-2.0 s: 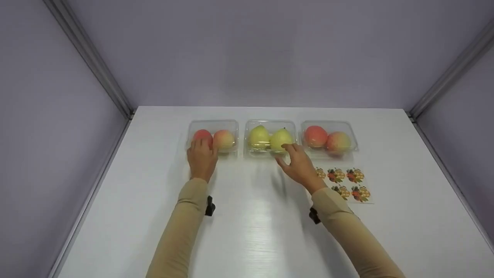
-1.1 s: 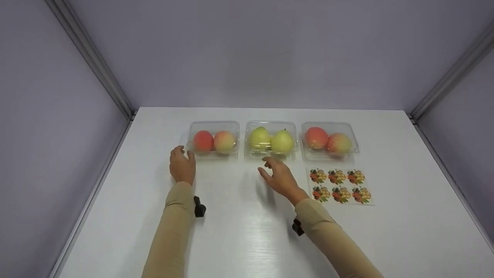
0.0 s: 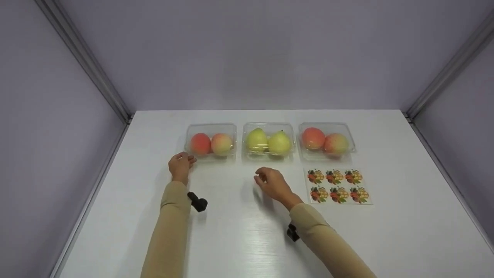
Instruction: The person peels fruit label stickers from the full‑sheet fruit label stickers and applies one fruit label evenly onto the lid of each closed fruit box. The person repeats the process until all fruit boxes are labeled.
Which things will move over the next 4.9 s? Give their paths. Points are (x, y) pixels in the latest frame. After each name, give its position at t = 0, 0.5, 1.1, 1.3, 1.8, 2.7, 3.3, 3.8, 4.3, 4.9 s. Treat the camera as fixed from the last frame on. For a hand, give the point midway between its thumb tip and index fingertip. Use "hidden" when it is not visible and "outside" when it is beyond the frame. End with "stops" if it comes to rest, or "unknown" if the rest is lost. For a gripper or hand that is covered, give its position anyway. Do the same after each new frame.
clear plastic box of two peaches: (211, 142) (211, 143) (209, 146) (210, 147) (209, 151) (210, 154) (211, 156) (211, 162) (212, 163) (212, 167)
left hand: (188, 152) (188, 153) (186, 157) (186, 158) (186, 161) (185, 162) (185, 165) (186, 170) stops
right hand: (255, 174) (252, 175) (250, 177) (249, 178) (247, 178) (240, 180) (236, 174) (236, 173) (237, 173) (237, 178)

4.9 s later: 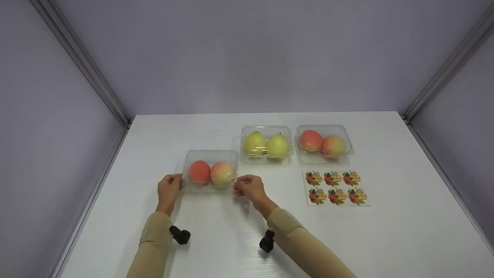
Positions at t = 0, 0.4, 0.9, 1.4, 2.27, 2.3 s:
clear plastic box of two peaches: (211, 170) (211, 173) (212, 173) (213, 175) (221, 180) (221, 180)
left hand: (183, 175) (183, 177) (185, 169) (187, 173) (194, 179) (195, 179)
right hand: (235, 181) (238, 181) (238, 178) (241, 181) (249, 185) (250, 185)

